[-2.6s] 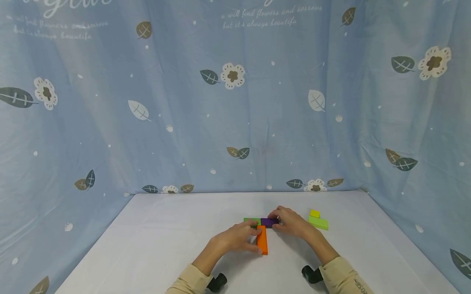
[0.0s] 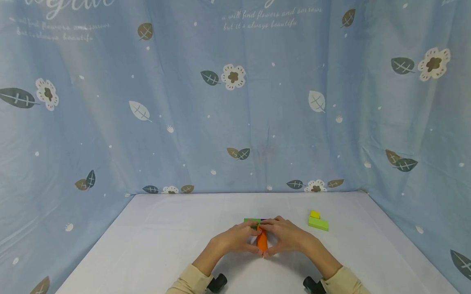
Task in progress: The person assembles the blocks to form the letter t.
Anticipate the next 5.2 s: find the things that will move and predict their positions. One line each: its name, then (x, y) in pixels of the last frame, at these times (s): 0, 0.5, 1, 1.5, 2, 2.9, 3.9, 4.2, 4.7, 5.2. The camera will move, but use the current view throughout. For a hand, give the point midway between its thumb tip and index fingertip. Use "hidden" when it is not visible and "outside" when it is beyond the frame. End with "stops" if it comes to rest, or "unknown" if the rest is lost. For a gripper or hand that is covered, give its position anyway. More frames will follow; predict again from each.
dark brown block: hidden hidden hidden (225, 243) (225, 243) (224, 247) (223, 243) (224, 240) (228, 232) (232, 227)
left hand: (261, 246) (261, 245) (262, 241) (242, 231) (227, 237) (222, 250) (221, 247) (222, 244) (227, 235) (231, 230)

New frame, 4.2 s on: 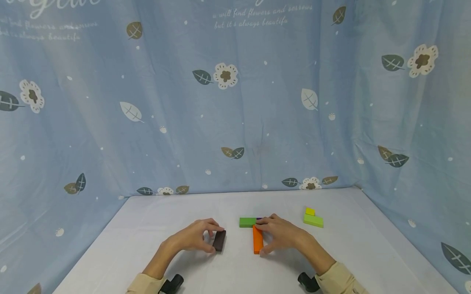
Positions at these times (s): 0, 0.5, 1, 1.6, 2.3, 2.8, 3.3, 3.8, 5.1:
dark brown block: (219, 241) (223, 233) (227, 227) (230, 224) (235, 219) (239, 216) (242, 215) (246, 213) (254, 208)
left hand: (218, 244) (222, 236) (226, 230) (228, 227) (233, 223) (238, 220) (241, 218) (246, 216) (254, 210)

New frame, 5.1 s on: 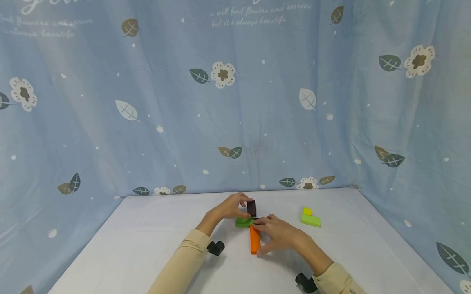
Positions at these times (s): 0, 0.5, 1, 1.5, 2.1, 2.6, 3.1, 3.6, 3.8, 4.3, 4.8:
left hand: (251, 210) (252, 210) (253, 211) (253, 212) (252, 213) (252, 213) (252, 214) (251, 218) (251, 224) (254, 231) (254, 233)

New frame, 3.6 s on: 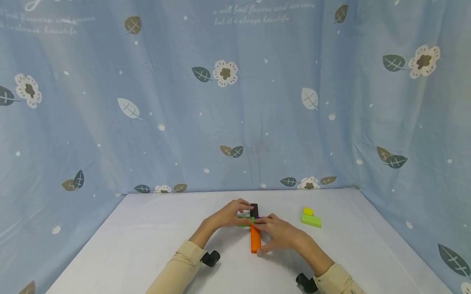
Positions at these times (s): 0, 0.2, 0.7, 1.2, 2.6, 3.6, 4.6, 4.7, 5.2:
left hand: (251, 217) (252, 223) (254, 231) stops
right hand: (253, 242) (253, 242) (253, 242) (253, 242) (263, 235) (302, 211) (311, 214) stops

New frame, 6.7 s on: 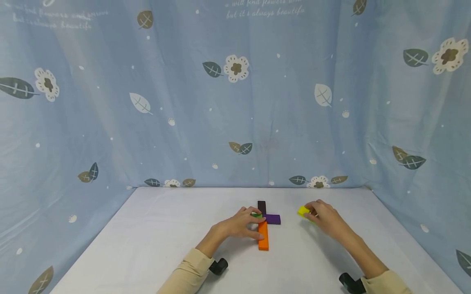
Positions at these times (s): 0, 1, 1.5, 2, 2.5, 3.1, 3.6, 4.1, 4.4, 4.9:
small yellow block: (304, 212) (285, 233) (282, 240) (277, 248) (274, 254) (273, 256) (271, 257) stops
right hand: (306, 216) (287, 238) (283, 247) (279, 254) (276, 259) (273, 261) (271, 263) stops

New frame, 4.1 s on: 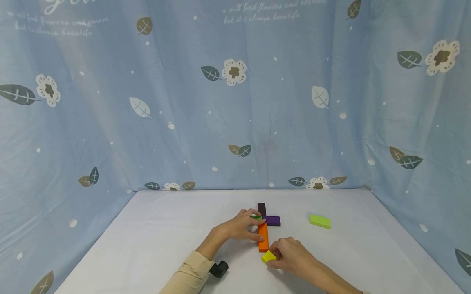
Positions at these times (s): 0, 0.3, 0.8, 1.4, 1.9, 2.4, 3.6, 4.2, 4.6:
right hand: (267, 264) (267, 264) (267, 263) (268, 263) (279, 250) (295, 233) (316, 222) stops

